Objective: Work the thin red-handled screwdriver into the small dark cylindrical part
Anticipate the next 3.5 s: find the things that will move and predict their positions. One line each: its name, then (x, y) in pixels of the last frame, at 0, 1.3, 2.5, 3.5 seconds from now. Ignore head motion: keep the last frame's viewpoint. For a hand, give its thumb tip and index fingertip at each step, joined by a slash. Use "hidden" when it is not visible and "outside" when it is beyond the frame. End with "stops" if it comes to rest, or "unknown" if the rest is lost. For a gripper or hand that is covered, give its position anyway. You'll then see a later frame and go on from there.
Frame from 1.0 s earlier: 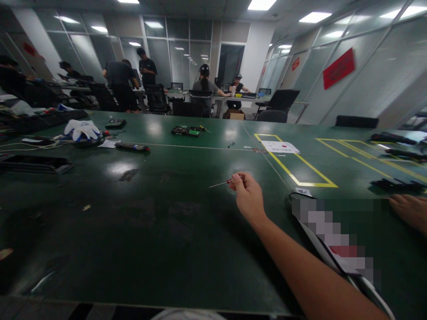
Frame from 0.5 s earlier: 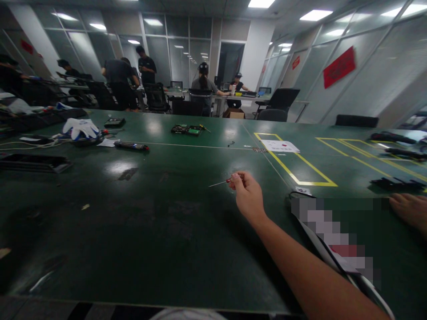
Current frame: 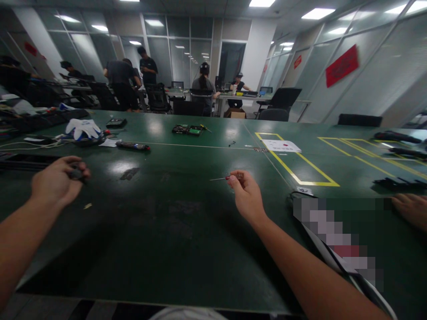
small dark cylindrical part: (77, 174) (207, 193) (201, 188) (209, 198)
left hand: (79, 170)/(79, 160) (212, 202)/(216, 187) (204, 195)/(207, 181) (210, 203)/(215, 197)
right hand: (231, 176)/(230, 174) (237, 174)/(234, 177) (231, 175)/(226, 178) (245, 170)/(241, 175)

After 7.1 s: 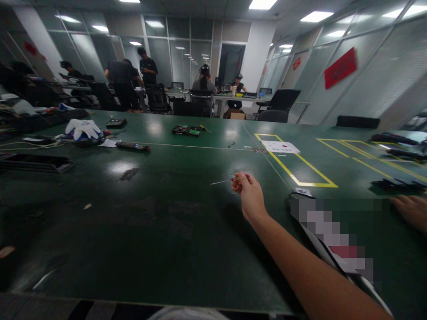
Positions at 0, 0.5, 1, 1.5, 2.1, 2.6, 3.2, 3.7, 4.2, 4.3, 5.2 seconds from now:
small dark cylindrical part: hidden hidden hidden (184, 174) (204, 192) (202, 192) (200, 190) (203, 189) (201, 189) stops
right hand: (239, 172)/(236, 176) (238, 172)/(235, 176) (235, 173)/(234, 174) (242, 168)/(239, 177) (235, 172)/(233, 179) (229, 176)/(228, 178) (230, 176)/(226, 179) (237, 173)/(235, 179) (233, 173)/(230, 178) stops

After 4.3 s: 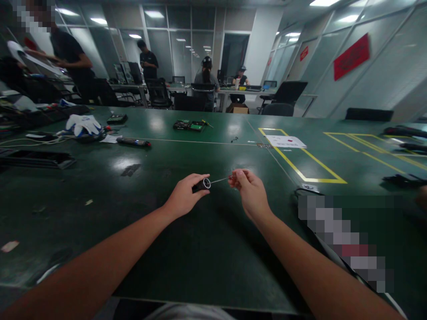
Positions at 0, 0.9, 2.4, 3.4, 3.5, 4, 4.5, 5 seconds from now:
right hand: (236, 168)/(233, 173) (235, 170)/(230, 174) (234, 171)/(230, 172) (237, 169)/(234, 176) (236, 169)/(233, 176) (233, 170)/(229, 173) (229, 173)/(225, 176) (239, 169)/(238, 175)

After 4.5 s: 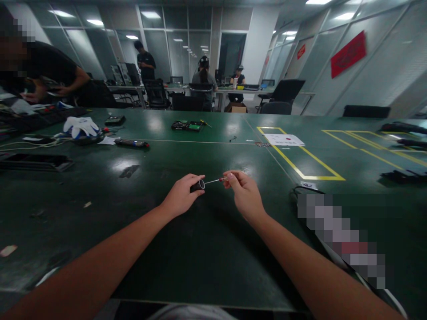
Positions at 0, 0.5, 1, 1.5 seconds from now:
thin red-handled screwdriver: (222, 180) (231, 178) (240, 170) (240, 169)
small dark cylindrical part: (198, 185) (200, 189) (209, 187) hidden
small round metal-rimmed insert: hidden (218, 189) (223, 180) (223, 179)
left hand: (203, 190)/(207, 177) (203, 194)/(210, 180) (210, 191)/(216, 185) (224, 184)/(221, 181)
right hand: (228, 173)/(223, 176) (238, 168)/(237, 175) (249, 164)/(245, 166) (248, 164)/(244, 165)

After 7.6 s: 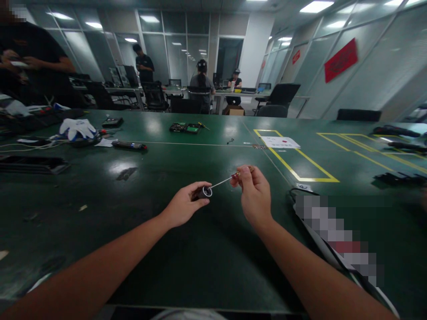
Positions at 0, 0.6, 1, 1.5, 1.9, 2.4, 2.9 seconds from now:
thin red-handled screwdriver: (234, 176) (226, 178) (224, 179) (222, 179) (228, 178) stops
small dark cylindrical part: (204, 192) (201, 190) (200, 189) (196, 184) (201, 184) (198, 192) (210, 203)
left hand: (209, 201)/(211, 185) (206, 198)/(209, 181) (205, 197)/(208, 180) (202, 193)/(201, 178) (203, 192)/(207, 178) (200, 198)/(206, 186) (207, 207)/(213, 196)
right hand: (243, 166)/(236, 171) (232, 171)/(228, 174) (229, 173)/(226, 174) (230, 173)/(226, 174) (236, 169)/(231, 176) (238, 171)/(234, 175) (237, 172)/(234, 175)

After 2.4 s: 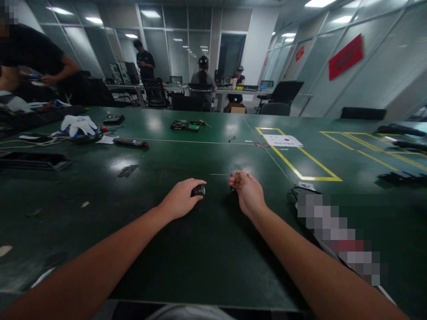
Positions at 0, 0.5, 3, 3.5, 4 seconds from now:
small dark cylindrical part: (199, 189) (212, 201) hidden hidden hidden
small dark cylindrical part: hidden hidden hidden (55, 179) (153, 170)
left hand: (202, 196)/(208, 183) (209, 205)/(215, 194) unknown

